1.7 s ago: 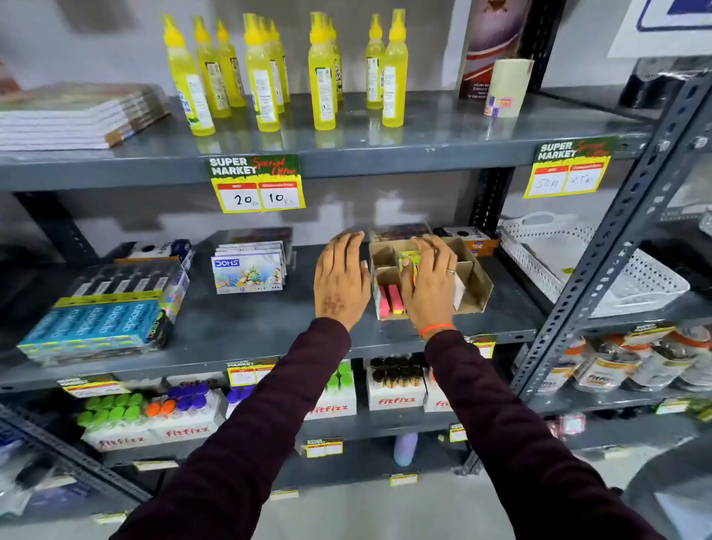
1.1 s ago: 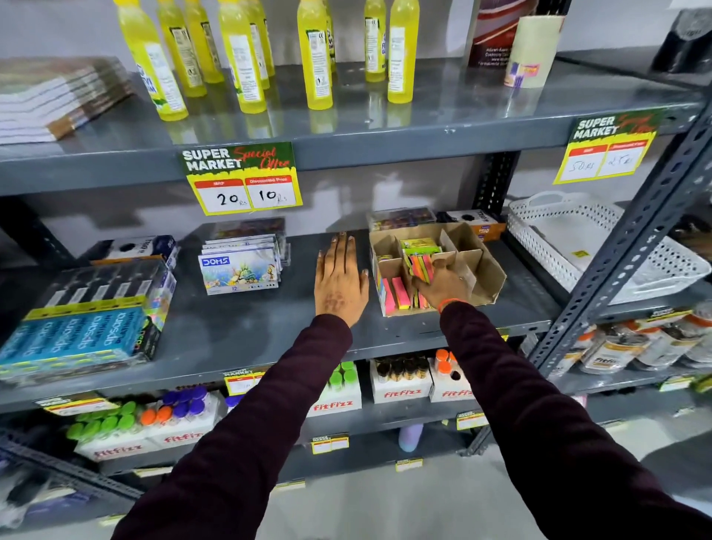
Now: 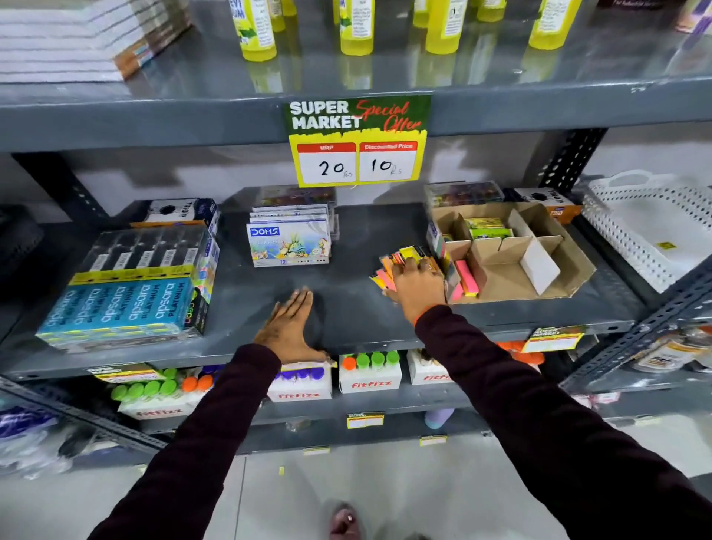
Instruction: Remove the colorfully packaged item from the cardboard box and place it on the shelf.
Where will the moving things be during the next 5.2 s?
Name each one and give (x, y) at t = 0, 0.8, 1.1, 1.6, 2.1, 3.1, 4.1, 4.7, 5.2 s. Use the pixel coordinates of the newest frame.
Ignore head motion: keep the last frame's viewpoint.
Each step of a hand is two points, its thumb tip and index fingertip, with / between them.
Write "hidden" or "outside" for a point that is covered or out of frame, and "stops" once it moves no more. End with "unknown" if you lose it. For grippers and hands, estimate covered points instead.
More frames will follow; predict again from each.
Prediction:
bunch of colorful sticky note packs: (396, 271) (389, 272) (411, 271) (396, 273) (386, 267) (386, 267) (392, 276) (392, 277) (375, 270)
pink sticky note pack: hidden hidden hidden hidden (341, 282) (336, 316) stops
yellow sticky note pack: hidden hidden hidden hidden hidden (382, 244) (362, 247) stops
left hand: (328, 351)/(309, 290) (311, 379)/(290, 298) (317, 358)/(290, 297) (314, 374)/(289, 300) (315, 372)/(289, 301) (316, 370)/(288, 300) stops
right hand: (391, 292)/(401, 267) (398, 258)/(394, 250) (361, 299)/(337, 284) (413, 264)/(426, 256) (353, 287)/(342, 274) (395, 252)/(401, 245) (412, 266)/(417, 260) (411, 268)/(424, 252) (378, 259)/(382, 257)

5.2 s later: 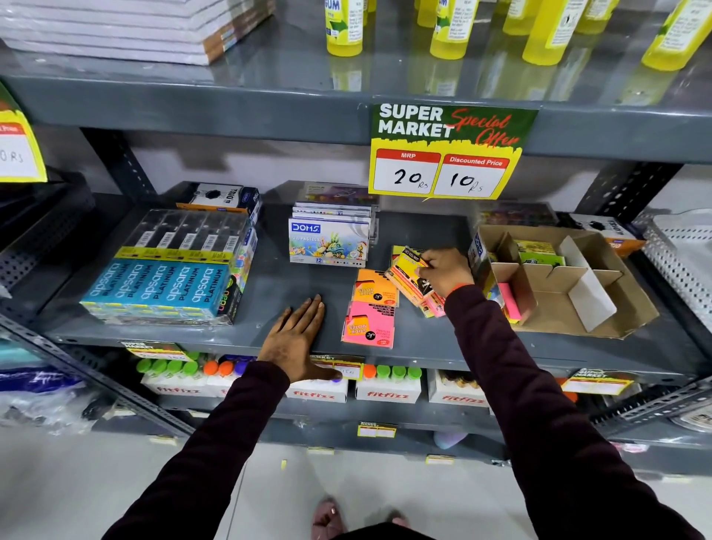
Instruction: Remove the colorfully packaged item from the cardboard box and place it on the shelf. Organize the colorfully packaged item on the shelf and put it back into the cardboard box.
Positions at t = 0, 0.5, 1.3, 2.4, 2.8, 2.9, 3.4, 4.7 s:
bunch of colorful sticky note packs: (416, 283) (445, 294) (429, 296) (426, 296) (432, 260) (425, 234) hidden hidden
yellow sticky note pack: (400, 254) (400, 254) (400, 254) (400, 254) (400, 254) (400, 254) (405, 255) (556, 287)
right hand: (419, 271)/(422, 269) (389, 287)/(380, 275) (435, 297)/(452, 283) (419, 309)/(451, 289) (440, 254)/(442, 247) (444, 241)/(436, 230) (414, 278)/(410, 254) (537, 299)/(575, 295)

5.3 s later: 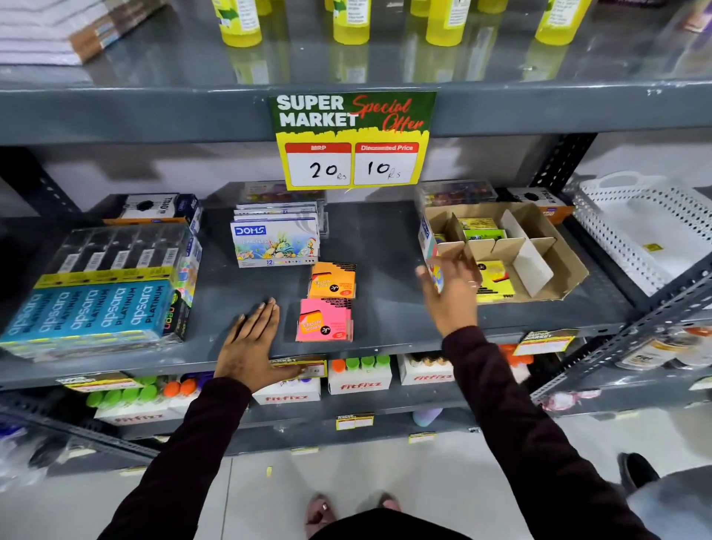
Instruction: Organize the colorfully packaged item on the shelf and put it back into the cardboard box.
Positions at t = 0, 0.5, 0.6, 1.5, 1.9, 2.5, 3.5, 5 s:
orange sticky note pack: (332, 282) (332, 282) (332, 282) (332, 282) (332, 282) (332, 282) (324, 277) (348, 288)
pink sticky note pack: (325, 321) (322, 320) (321, 321) (322, 320) (329, 312) (492, 273) (494, 279) (494, 279)
right hand: (421, 270)/(430, 264) (328, 348)/(345, 293) (328, 347)/(344, 293) (328, 348)/(329, 295) (338, 334)/(358, 290) (481, 266)/(504, 279) (299, 297)/(350, 279) (340, 306)/(380, 280)

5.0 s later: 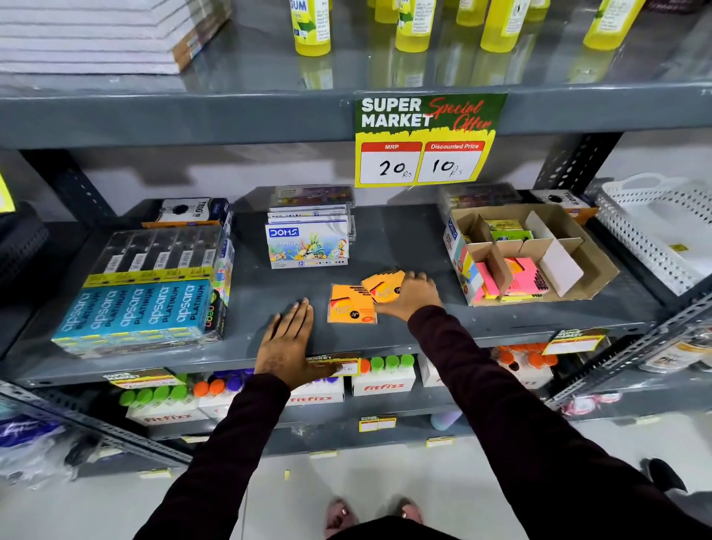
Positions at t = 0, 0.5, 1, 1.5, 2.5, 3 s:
orange sticky note pack: (384, 286) (346, 298) (381, 300) (389, 304) (530, 257) (520, 275)
right hand: (373, 305)/(410, 280) (327, 319)/(375, 298) (373, 330)/(411, 297) (383, 334)/(419, 295) (541, 266)/(545, 260) (531, 269)/(546, 267)

